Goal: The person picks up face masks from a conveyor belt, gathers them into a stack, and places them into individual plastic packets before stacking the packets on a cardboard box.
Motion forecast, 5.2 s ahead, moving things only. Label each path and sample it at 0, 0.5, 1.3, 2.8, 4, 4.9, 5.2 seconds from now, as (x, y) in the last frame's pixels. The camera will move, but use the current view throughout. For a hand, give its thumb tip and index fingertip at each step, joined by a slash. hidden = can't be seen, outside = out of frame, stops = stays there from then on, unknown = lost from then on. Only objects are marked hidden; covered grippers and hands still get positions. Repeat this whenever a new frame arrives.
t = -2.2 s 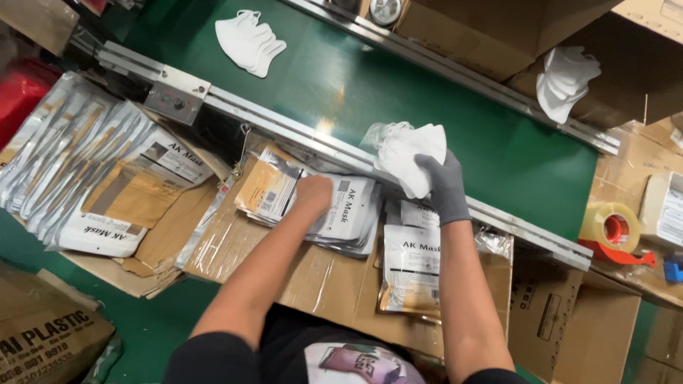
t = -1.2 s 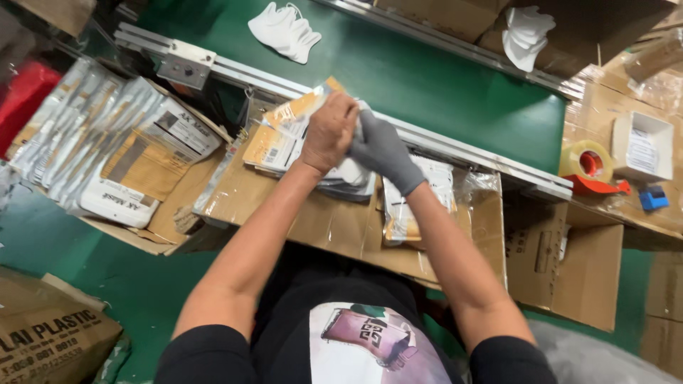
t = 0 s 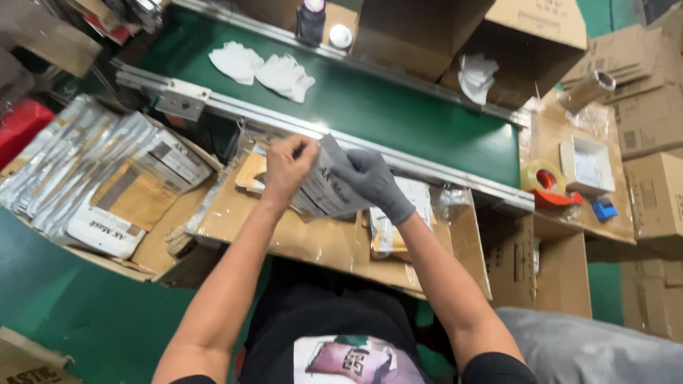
AK Mask plastic packet: (326, 181) (293, 176) (378, 210) hidden hidden hidden hidden
bunch of filled mask packets: (397, 224) (397, 224) (397, 224) (376, 210) (637, 288) (503, 269) (489, 274)
left hand: (320, 143)/(318, 147) (275, 133)/(273, 138) (352, 268)/(347, 255) (358, 251)/(349, 199) (374, 223)/(376, 218) (487, 258)/(497, 249) (460, 267)/(474, 256)
right hand: (333, 167)/(338, 163) (337, 213)/(336, 218) (440, 215)/(444, 210) (410, 203)/(390, 202) (632, 296)/(649, 295) (495, 289)/(510, 282) (479, 299)/(494, 281)

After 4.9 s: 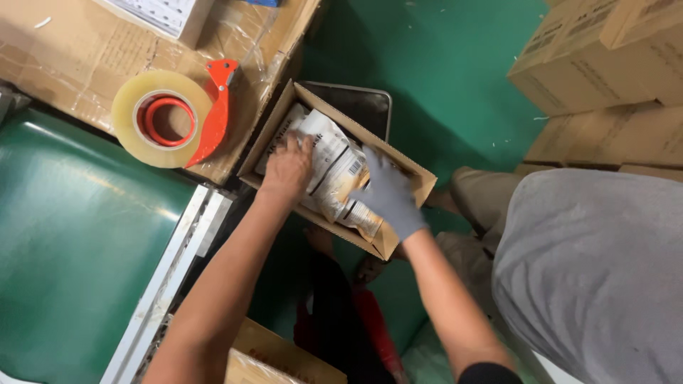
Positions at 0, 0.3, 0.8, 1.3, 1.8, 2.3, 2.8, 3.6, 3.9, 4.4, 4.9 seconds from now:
bunch of filled mask packets: (333, 171) (335, 167) (340, 173) (342, 188) (318, 174) (337, 163) (334, 197) (347, 217) stops
stack of white face masks: (29, 302) (29, 302) (29, 302) (29, 302) (29, 302) (29, 302) (29, 302) outside (47, 237) outside outside
left hand: (309, 171)/(309, 140) (306, 185)/(307, 150) (308, 189)/(306, 154) (325, 178)/(354, 144) (289, 204)/(291, 194) (316, 192)/(315, 165) (341, 200)/(344, 160) (108, 242)/(81, 232) (141, 318)/(115, 306) outside outside
right hand: (349, 199)/(363, 149) (351, 205)/(350, 163) (357, 209)/(354, 165) (369, 209)/(381, 180) (313, 221)/(316, 220) (328, 205)/(339, 199) (351, 176)/(356, 167) (13, 197)/(45, 161) (115, 150)/(104, 105) (197, 252)/(201, 215) (199, 291)/(192, 267)

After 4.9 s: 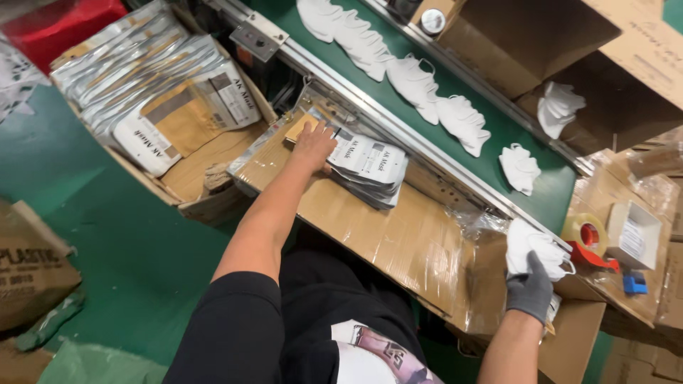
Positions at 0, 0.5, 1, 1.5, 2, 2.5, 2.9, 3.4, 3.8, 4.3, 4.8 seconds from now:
stack of white face masks: (534, 251) (527, 244) (529, 175) (508, 136) (551, 149) (475, 112) (461, 125) (467, 129) (455, 128) (481, 168) (474, 199)
AK Mask plastic packet: (352, 155) (352, 155) (352, 155) (352, 155) (352, 155) (352, 155) (352, 155) (352, 155) (352, 155) (352, 155) (338, 161)
left hand: (327, 167)/(332, 141) (345, 159)/(349, 136) (444, 167)/(449, 154) (471, 191)/(475, 173) (483, 179)/(488, 151) (448, 138)/(442, 134) (433, 140)/(432, 124) (433, 153)/(440, 121) (433, 153)/(437, 134) (348, 178)/(351, 177) (355, 168)/(352, 167)
right hand: (536, 254)/(537, 247) (520, 251)/(525, 243) (510, 194)/(529, 194) (494, 152)/(500, 154) (526, 172)/(527, 169) (457, 152)/(465, 140) (448, 144)/(460, 130) (436, 160)/(463, 128) (429, 152)/(454, 126) (468, 188)/(476, 181) (466, 221)/(474, 211)

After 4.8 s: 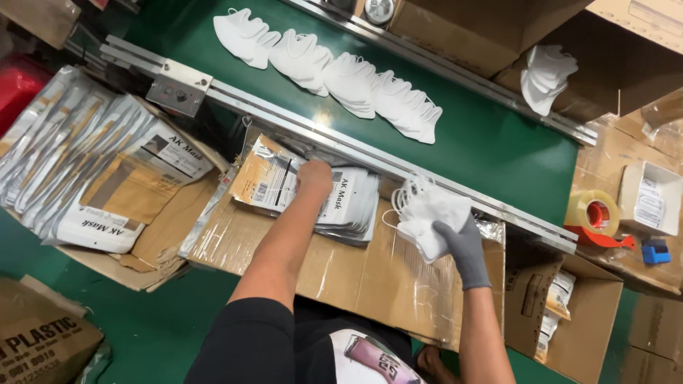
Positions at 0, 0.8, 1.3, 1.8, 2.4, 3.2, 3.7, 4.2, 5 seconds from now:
stack of white face masks: (431, 217) (356, 201) (370, 226) hidden hidden hidden hidden hidden hidden
AK Mask plastic packet: (293, 183) (310, 203) (349, 198) (375, 163) (388, 221) (380, 231) (419, 221) stops
stack of white face masks: (409, 109) (409, 109) (409, 109) (409, 109) (409, 109) (409, 109) (424, 92) (379, 93) (435, 101)
left hand: (320, 180)/(318, 178) (322, 194)/(320, 189) (393, 204)/(387, 200) (381, 191)/(380, 168) (385, 172)/(381, 159) (379, 176)/(372, 182) (402, 128)/(396, 116) (367, 139)/(366, 135) (371, 103)/(355, 75)
right hand: (439, 224)/(449, 208) (371, 196)/(372, 187) (374, 216)/(383, 199) (387, 199)/(389, 172) (417, 203)/(417, 194) (414, 231)/(418, 234) (419, 104)/(427, 111) (376, 105)/(409, 95) (430, 124)/(438, 113)

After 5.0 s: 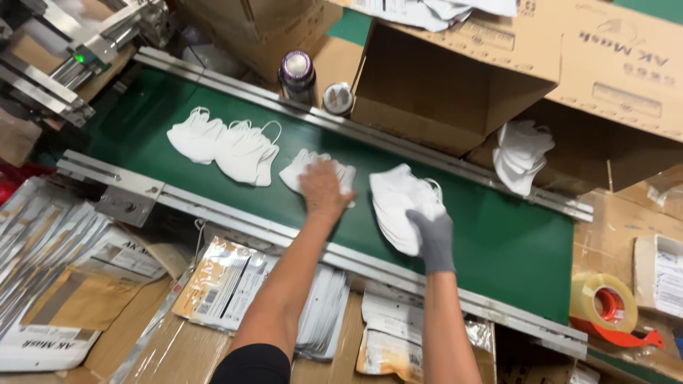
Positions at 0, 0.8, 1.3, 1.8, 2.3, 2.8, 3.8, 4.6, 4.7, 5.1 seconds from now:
stack of white face masks: (403, 208) (334, 206) (354, 219) (374, 241) (338, 296) (316, 292) hidden hidden hidden hidden
AK Mask plastic packet: (251, 293) (251, 293) (251, 293) (251, 293) (268, 287) (263, 287) (348, 248) (350, 331) (328, 305) (385, 345)
left hand: (348, 191)/(327, 164) (329, 210)/(322, 189) (346, 237)/(343, 189) (279, 288)/(272, 289) (285, 284)/(281, 273) (279, 284)/(279, 280) (327, 297)/(346, 280) (347, 315)/(339, 310) (328, 286)/(322, 284) (337, 236)/(326, 235)
right hand: (412, 213)/(421, 198) (352, 210)/(362, 178) (355, 233)/(362, 195) (386, 244)/(389, 226) (360, 285)/(359, 267) (336, 275)/(336, 261) (354, 277)/(355, 255) (352, 343)/(351, 334) (362, 359)/(358, 347) (424, 299)/(435, 289)

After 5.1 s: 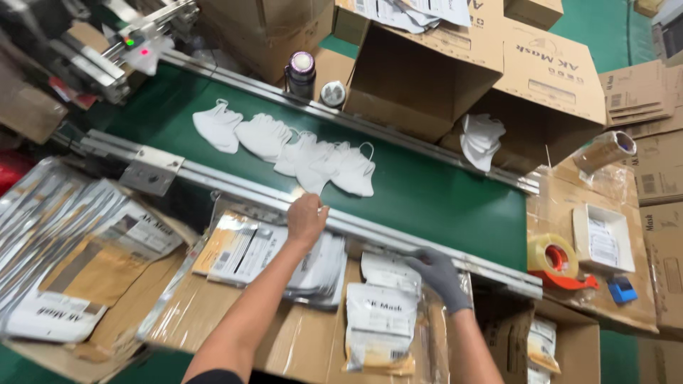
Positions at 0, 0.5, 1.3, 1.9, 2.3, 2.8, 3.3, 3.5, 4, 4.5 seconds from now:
stack of white face masks: (350, 169) (352, 166) (392, 174) (391, 162) (334, 158) (335, 159) (353, 161) (364, 147) (397, 197) (376, 183)
single white face mask: hidden hidden hidden hidden hidden (472, 149) (472, 149) (472, 149) (437, 171) hidden
left hand: (330, 210)/(321, 210) (309, 169)/(303, 173) (301, 155)/(286, 138) (295, 162)/(279, 149) (325, 173)/(317, 150) (325, 188)/(305, 155) (336, 166)/(332, 159) (348, 150)/(347, 148) (376, 209)/(377, 199) (344, 219)/(340, 206)
right hand: (404, 259)/(412, 254) (352, 176)/(363, 176) (397, 182)/(399, 173) (392, 167)/(396, 158) (348, 171)/(355, 150) (339, 187)/(348, 163) (376, 196)/(389, 165) (446, 176)/(451, 173) (448, 190)/(450, 189) (371, 214)/(379, 189)

